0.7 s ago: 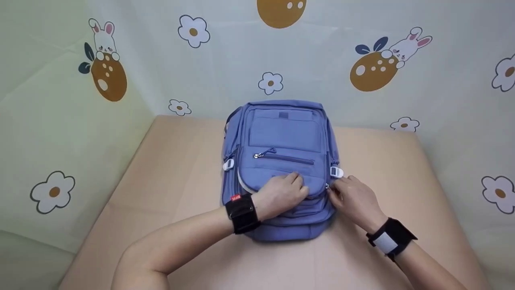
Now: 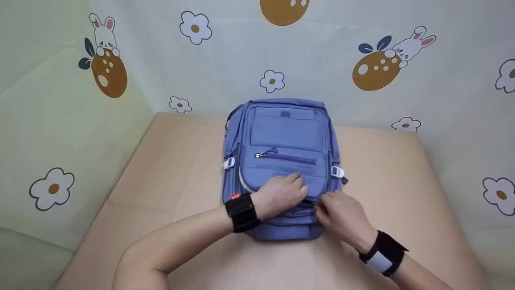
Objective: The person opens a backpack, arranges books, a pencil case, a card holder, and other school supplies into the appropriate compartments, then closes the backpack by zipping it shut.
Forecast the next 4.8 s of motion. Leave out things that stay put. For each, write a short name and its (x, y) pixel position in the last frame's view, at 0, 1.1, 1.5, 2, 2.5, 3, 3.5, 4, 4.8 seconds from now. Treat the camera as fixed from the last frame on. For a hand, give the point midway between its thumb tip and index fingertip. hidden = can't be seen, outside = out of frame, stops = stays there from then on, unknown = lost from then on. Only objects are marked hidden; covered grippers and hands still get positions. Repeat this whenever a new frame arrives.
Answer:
left hand: (296, 192) (244, 188) (243, 187) (244, 187) (245, 188) (251, 193) (270, 214) (265, 207) (235, 189)
right hand: (317, 210) (314, 213) (297, 214) (275, 210) (302, 201) stops

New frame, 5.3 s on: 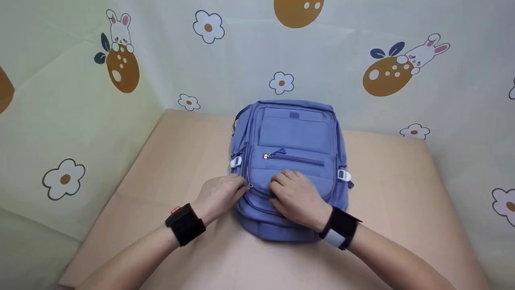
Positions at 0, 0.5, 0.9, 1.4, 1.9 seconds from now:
left hand: (243, 191) (241, 185) (240, 167) (243, 150) unknown

